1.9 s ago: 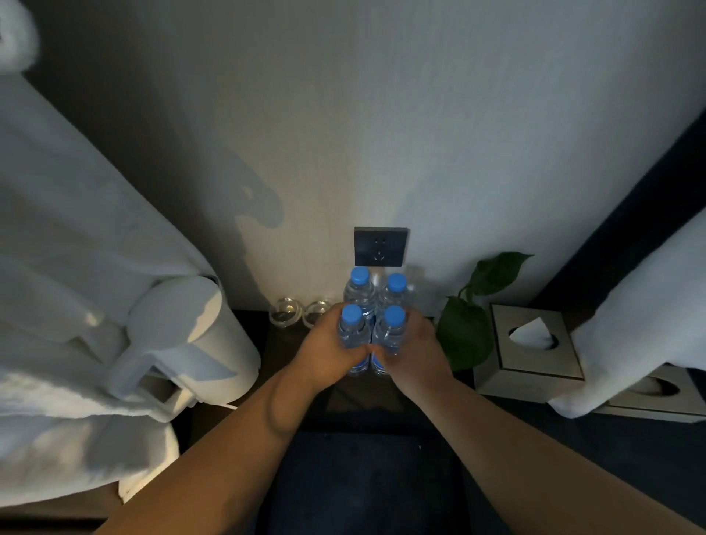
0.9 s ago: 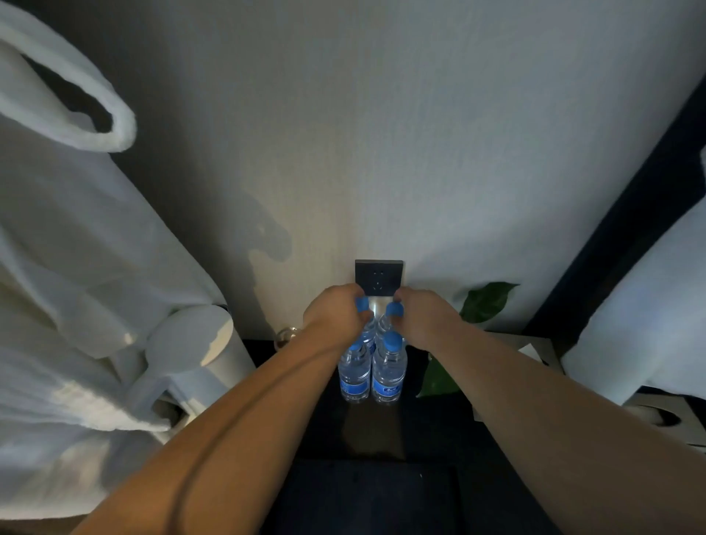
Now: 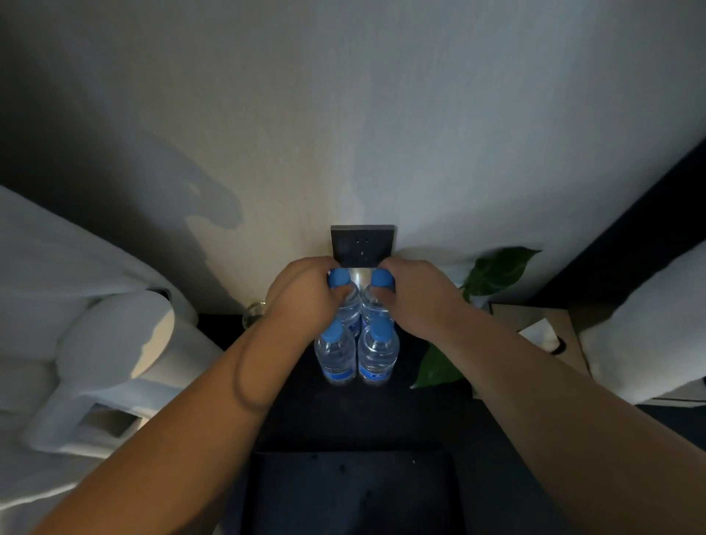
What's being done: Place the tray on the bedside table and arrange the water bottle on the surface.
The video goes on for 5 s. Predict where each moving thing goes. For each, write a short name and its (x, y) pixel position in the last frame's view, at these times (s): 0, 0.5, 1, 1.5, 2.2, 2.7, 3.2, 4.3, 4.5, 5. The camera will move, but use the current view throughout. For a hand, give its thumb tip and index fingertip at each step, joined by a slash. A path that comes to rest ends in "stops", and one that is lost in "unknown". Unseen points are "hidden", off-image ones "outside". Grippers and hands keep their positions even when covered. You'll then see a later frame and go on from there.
left hand: (345, 284)/(340, 280) (356, 280)/(336, 279) (348, 282)/(338, 272) (349, 279)/(331, 278) (351, 272)/(332, 275) (351, 273)/(332, 269) stops
right hand: (376, 283)/(383, 277) (372, 280)/(387, 275) (371, 276)/(387, 279) (381, 280)/(387, 278) (379, 278)/(388, 280) (371, 272)/(394, 276) (371, 273)/(394, 278) (365, 273)/(399, 283) (372, 273)/(398, 280) (371, 279)/(393, 282)

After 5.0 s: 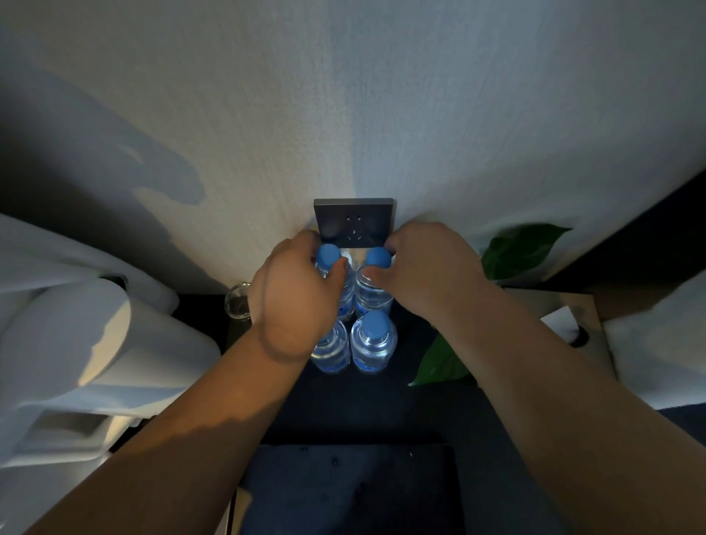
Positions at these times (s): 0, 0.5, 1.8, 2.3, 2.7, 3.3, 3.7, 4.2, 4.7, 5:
left hand: (341, 255)/(322, 252) (341, 256)/(322, 253) (341, 255)/(322, 251) (341, 257)/(322, 253) (341, 257)/(322, 253) (343, 255)/(322, 256) (320, 233)/(309, 248) (325, 334)/(326, 311) (317, 325)/(315, 310) (316, 325)/(312, 316)
right hand: (365, 263)/(391, 266) (364, 258)/(389, 258) (360, 252)/(392, 263) (360, 255)/(392, 266) (358, 253)/(395, 269) (364, 251)/(399, 248) (369, 286)/(387, 295) (372, 337)/(370, 298) (378, 333)/(376, 314) (383, 330)/(371, 300)

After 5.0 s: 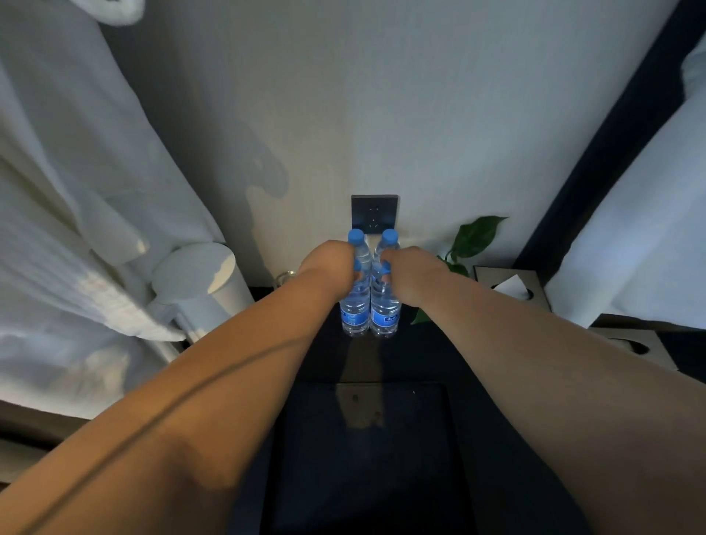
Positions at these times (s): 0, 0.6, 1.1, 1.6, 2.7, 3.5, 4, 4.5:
left hand: (350, 271)/(346, 269) (352, 271)/(349, 261) (356, 270)/(352, 257) (355, 269)/(349, 260) (355, 269)/(347, 262) (360, 266)/(354, 252) (360, 268)/(353, 255) (358, 268)/(353, 259)
right hand: (393, 276)/(384, 260) (395, 274)/(385, 253) (395, 272)/(388, 252) (386, 268)/(391, 256) (379, 263)/(396, 252) (382, 264)/(392, 249) (384, 265)/(392, 251) (386, 266)/(387, 245)

